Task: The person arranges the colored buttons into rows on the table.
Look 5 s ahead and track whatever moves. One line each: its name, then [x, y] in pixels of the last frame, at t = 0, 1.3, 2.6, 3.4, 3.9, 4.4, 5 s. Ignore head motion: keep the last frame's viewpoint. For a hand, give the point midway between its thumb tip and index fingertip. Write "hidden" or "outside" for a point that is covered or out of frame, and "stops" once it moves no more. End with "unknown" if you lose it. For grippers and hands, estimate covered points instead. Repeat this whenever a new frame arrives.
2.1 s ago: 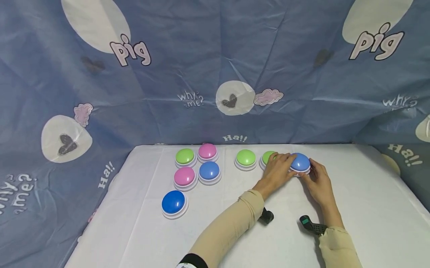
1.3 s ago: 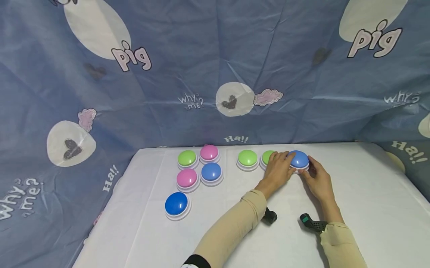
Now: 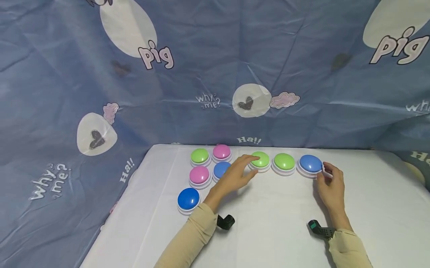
dark blue button: [189, 200] [189, 200] [188, 200] [190, 200] [203, 195] [223, 186] [244, 174]
left hand: [254, 164] [180, 183] [181, 199] [183, 198] [196, 194] [216, 185] [237, 174]
right hand: [318, 168] [214, 199] [191, 201] [192, 201] [205, 196] [226, 186] [248, 174]

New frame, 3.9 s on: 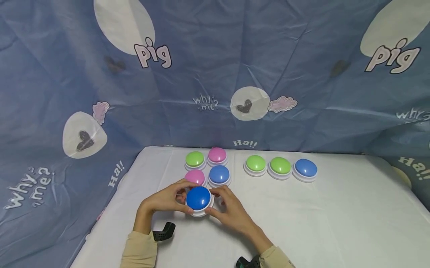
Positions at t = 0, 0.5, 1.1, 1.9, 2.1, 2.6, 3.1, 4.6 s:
dark blue button: [199, 200] [220, 190] [242, 178] [274, 167] [280, 165] [300, 163] [316, 164] [336, 172]
left hand: [192, 199] [214, 189] [235, 178] [264, 166] [270, 164] [291, 162] [305, 163] [326, 170]
right hand: [202, 201] [224, 191] [246, 179] [277, 168] [284, 166] [301, 165] [317, 166] [338, 174]

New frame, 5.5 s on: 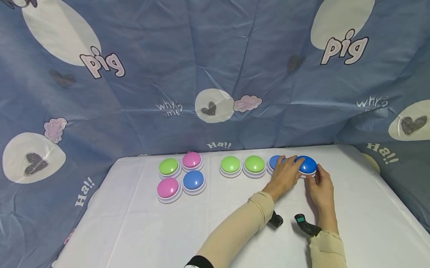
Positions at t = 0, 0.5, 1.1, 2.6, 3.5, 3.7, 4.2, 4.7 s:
left hand: [298, 165] [297, 165] [287, 162] [190, 175] [186, 173] [186, 174] [191, 176] [188, 179]
right hand: [310, 170] [310, 168] [309, 168] [217, 186] [205, 185] [202, 183] [199, 181] [195, 180]

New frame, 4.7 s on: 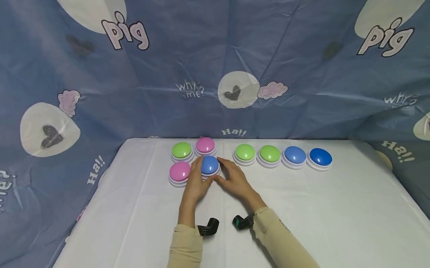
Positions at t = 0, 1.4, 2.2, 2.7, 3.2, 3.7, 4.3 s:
light blue button: [210, 167] [214, 167] [223, 169] [232, 171] [238, 174] [248, 177] [248, 177]
left hand: [204, 166] [211, 169] [220, 170] [229, 172] [235, 175] [245, 178] [245, 178]
right hand: [211, 167] [216, 169] [225, 170] [234, 173] [240, 175] [250, 179] [250, 179]

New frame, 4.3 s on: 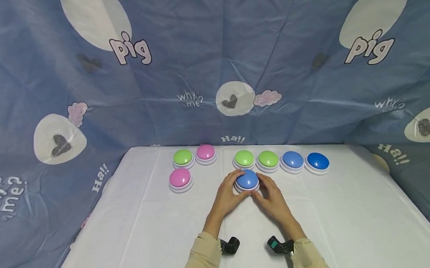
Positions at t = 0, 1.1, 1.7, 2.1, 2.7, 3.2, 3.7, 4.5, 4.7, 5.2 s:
left hand: [244, 182] [242, 181] [242, 181] [241, 178] [237, 176] [213, 170] [175, 173] [171, 177] stops
right hand: [249, 183] [249, 182] [249, 181] [249, 181] [250, 181] [240, 182] [213, 187] [184, 180] stops

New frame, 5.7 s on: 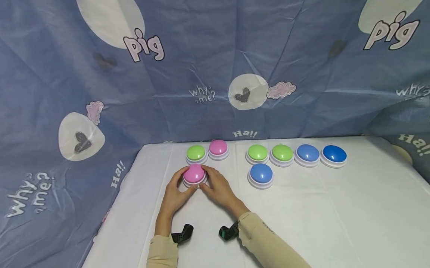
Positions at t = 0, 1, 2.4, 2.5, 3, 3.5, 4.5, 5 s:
pink button: [195, 175] [203, 177] [239, 172] [241, 172] [254, 171] [266, 170] [287, 172] [291, 175]
left hand: [188, 176] [198, 178] [233, 173] [235, 173] [249, 171] [261, 170] [284, 172] [286, 175]
right hand: [196, 175] [206, 178] [239, 173] [242, 172] [255, 172] [267, 171] [289, 173] [291, 176]

